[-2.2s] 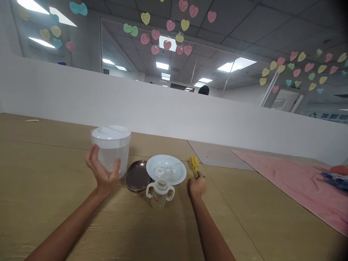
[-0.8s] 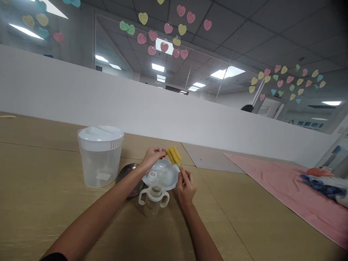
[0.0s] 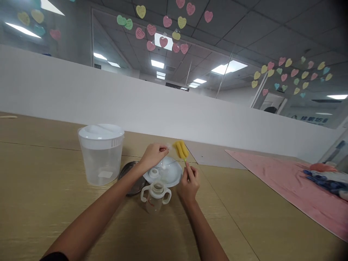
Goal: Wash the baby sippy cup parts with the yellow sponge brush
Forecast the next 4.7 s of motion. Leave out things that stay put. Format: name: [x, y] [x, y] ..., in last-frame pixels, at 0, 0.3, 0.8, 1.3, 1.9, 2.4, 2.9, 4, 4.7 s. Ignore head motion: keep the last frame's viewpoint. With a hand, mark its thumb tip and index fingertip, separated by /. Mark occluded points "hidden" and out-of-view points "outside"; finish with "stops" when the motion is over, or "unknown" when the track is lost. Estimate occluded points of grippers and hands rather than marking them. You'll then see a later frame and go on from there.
yellow sponge brush: [184, 156] [179, 157] [173, 160] [166, 166] [176, 159] [175, 159] [176, 160] [174, 162] [178, 159]
clear straw with disc and weighted ball: [167, 149] [166, 154] [167, 146] [169, 142] [145, 147] [127, 178] [123, 181] stops
clear dome cap: hidden hidden hidden hidden hidden hidden hidden [167, 153] [140, 159]
left hand: [167, 151]/[167, 157] [166, 154]/[165, 159] [167, 146]/[168, 146] [168, 142]/[171, 147] [141, 146]/[144, 145] [132, 168]/[134, 166] [164, 172]/[166, 167] [170, 161]/[176, 149] [135, 164]/[143, 156]
right hand: [187, 170]/[187, 162] [185, 171]/[182, 164] [180, 173]/[177, 165] [177, 176]/[172, 169] [182, 171]/[180, 165] [182, 171]/[180, 165] [183, 172]/[181, 166] [179, 175]/[177, 166] [183, 172]/[182, 165]

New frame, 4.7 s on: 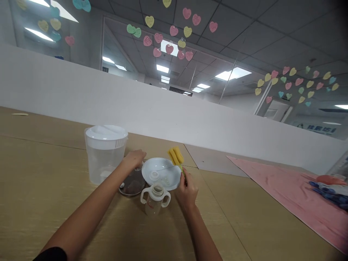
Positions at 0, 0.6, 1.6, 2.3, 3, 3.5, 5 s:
yellow sponge brush: [179, 162] [178, 162] [178, 164] [182, 164] [181, 163] [180, 163] [171, 167]
clear dome cap: [141, 161] hidden hidden [137, 174] stops
clear silicone nipple: hidden hidden [164, 152] [157, 148] [136, 168] [132, 180] [135, 181]
white screw ring: [154, 175] [154, 175] [154, 175] [154, 175] [154, 175] [154, 175] [161, 150]

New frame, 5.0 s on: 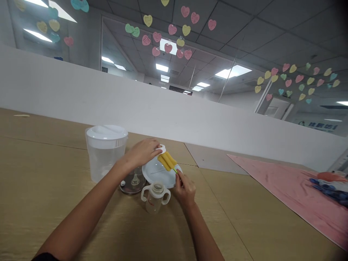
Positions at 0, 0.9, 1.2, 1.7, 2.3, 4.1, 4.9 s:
yellow sponge brush: [171, 165] [176, 163] [181, 162] [189, 160] [171, 160] [182, 169] [181, 166]
clear sippy cup with white handles: [156, 197] [156, 197] [156, 198] [169, 177] [152, 154] [173, 198] [166, 198]
clear straw with disc and weighted ball: [125, 181] [125, 181] [125, 181] [125, 181] [125, 181] [125, 181] [131, 168]
white screw ring: [161, 149] [141, 174] [135, 181] stops
right hand: [178, 176]/[177, 170] [181, 175]/[179, 169] [184, 175]/[183, 168] [190, 173]/[191, 163] [185, 174]/[178, 164] [185, 181]/[185, 177] [187, 173]/[185, 169]

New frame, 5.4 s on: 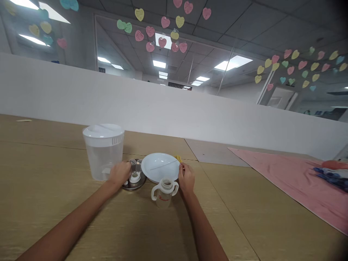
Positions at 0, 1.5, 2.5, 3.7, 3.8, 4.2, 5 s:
clear straw with disc and weighted ball: [132, 164] [151, 168] [149, 168] stops
thin wire straw brush: [162, 166] [158, 159] [149, 142] [144, 150] [144, 150] [140, 152] [136, 153]
left hand: [130, 168]/[128, 171] [153, 173]/[156, 175] [153, 171]/[154, 171] [153, 170]/[154, 172] [153, 170]/[154, 172] [153, 171]/[154, 172] [154, 172]/[156, 170]
right hand: [182, 166]/[180, 164] [166, 154]/[163, 155] [156, 152]/[156, 150] [158, 160]/[152, 163] [158, 161]/[151, 164] [146, 147]/[145, 153] [144, 147]/[145, 158]

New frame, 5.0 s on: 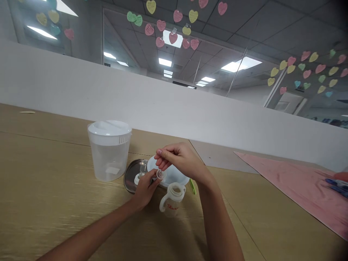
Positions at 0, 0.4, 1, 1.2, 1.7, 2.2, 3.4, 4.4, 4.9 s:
right hand: [157, 150]/[156, 163] [156, 150]/[156, 163] [152, 154]/[153, 167] [152, 154]/[152, 167] [150, 164]/[151, 174] [150, 164]/[151, 172] [149, 178]/[150, 177] [153, 170]/[157, 171] [155, 166]/[158, 171]

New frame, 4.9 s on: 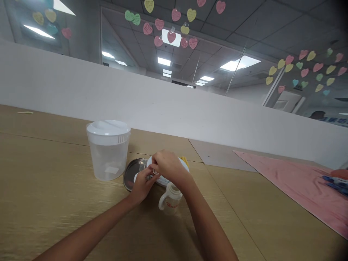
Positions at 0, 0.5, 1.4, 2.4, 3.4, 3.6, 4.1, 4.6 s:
clear straw with disc and weighted ball: [154, 173] [158, 172] [158, 176] [159, 168] [163, 173] [162, 175] [164, 157] [172, 160]
thin wire straw brush: hidden [154, 162] [175, 148] [166, 166] hidden hidden hidden hidden
left hand: [159, 173]/[158, 176] [161, 174]/[160, 177] [163, 176]/[162, 179] [161, 173]/[164, 177] [141, 161]/[146, 172] [152, 177]/[159, 177] [172, 203]/[173, 181] [171, 203]/[171, 183]
right hand: [154, 165]/[157, 170] [153, 155]/[160, 163] [182, 137]/[185, 148] [164, 170]/[162, 170] [172, 177]/[172, 176] [167, 179]/[167, 178] [166, 155]/[167, 156] [169, 157]/[168, 157]

